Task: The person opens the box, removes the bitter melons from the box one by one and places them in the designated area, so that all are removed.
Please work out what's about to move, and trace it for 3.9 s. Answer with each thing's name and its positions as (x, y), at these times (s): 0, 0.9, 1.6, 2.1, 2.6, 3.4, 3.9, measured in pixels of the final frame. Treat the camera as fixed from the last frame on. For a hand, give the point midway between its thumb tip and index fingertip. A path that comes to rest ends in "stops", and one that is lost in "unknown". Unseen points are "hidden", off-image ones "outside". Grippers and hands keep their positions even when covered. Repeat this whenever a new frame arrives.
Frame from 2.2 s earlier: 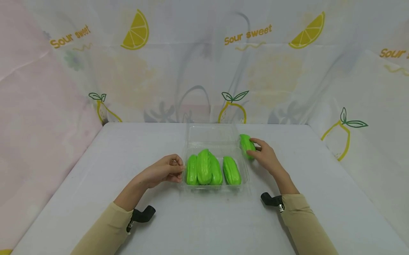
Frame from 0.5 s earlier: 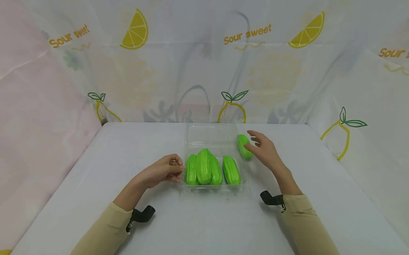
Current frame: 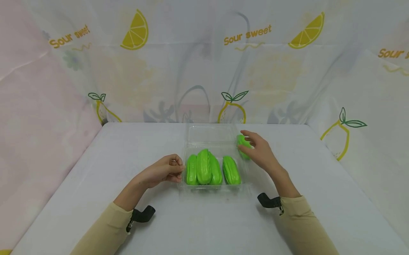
right hand: (236, 139) (215, 152) (205, 159) (199, 164) (196, 167) (196, 167) (198, 162)

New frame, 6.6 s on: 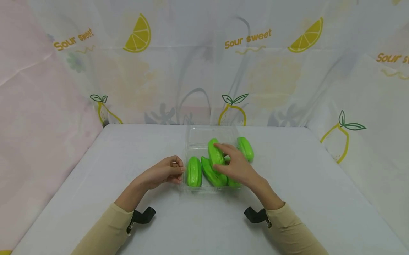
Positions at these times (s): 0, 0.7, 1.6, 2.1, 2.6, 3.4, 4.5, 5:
green bitter melon: (216, 154) (225, 148) (240, 141) (249, 140) (256, 140) (260, 144) (258, 148) (258, 148)
right hand: (210, 155) (219, 149) (235, 141) (245, 140) (251, 139) (257, 142) (256, 147) (255, 147)

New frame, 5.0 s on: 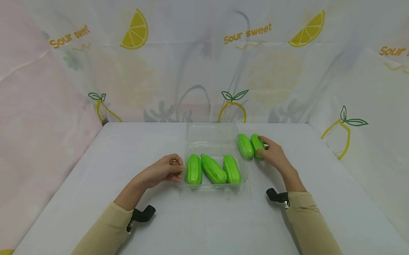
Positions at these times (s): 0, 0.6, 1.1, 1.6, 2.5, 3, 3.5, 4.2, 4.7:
right hand: (255, 144) (257, 142) (258, 139) (252, 138) (234, 145) (225, 155) (223, 164) (221, 173) (224, 170)

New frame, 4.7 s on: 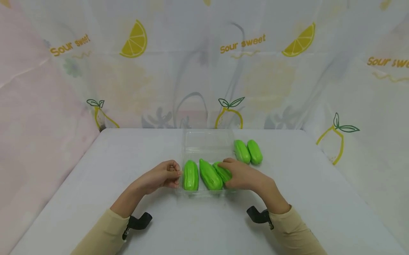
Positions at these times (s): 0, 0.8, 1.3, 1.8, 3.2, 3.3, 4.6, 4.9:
green bitter melon: (224, 173) (224, 169) (225, 165) (226, 159) (239, 148) (240, 148) (261, 144) (264, 144)
right hand: (221, 175) (220, 171) (221, 166) (222, 160) (237, 149) (237, 149) (259, 143) (262, 144)

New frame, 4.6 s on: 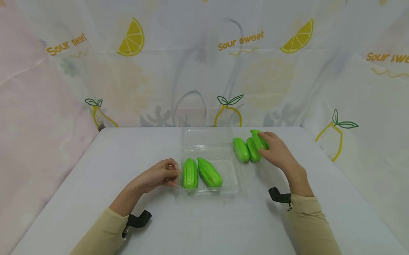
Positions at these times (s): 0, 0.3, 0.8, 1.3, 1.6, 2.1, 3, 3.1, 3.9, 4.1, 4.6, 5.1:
green bitter melon: (259, 142) (263, 142) (265, 144) (265, 147) stops
right hand: (258, 141) (261, 141) (263, 143) (263, 146) (263, 148) (263, 148) (263, 144) (262, 144) (257, 140) (256, 140) (248, 142) (236, 145)

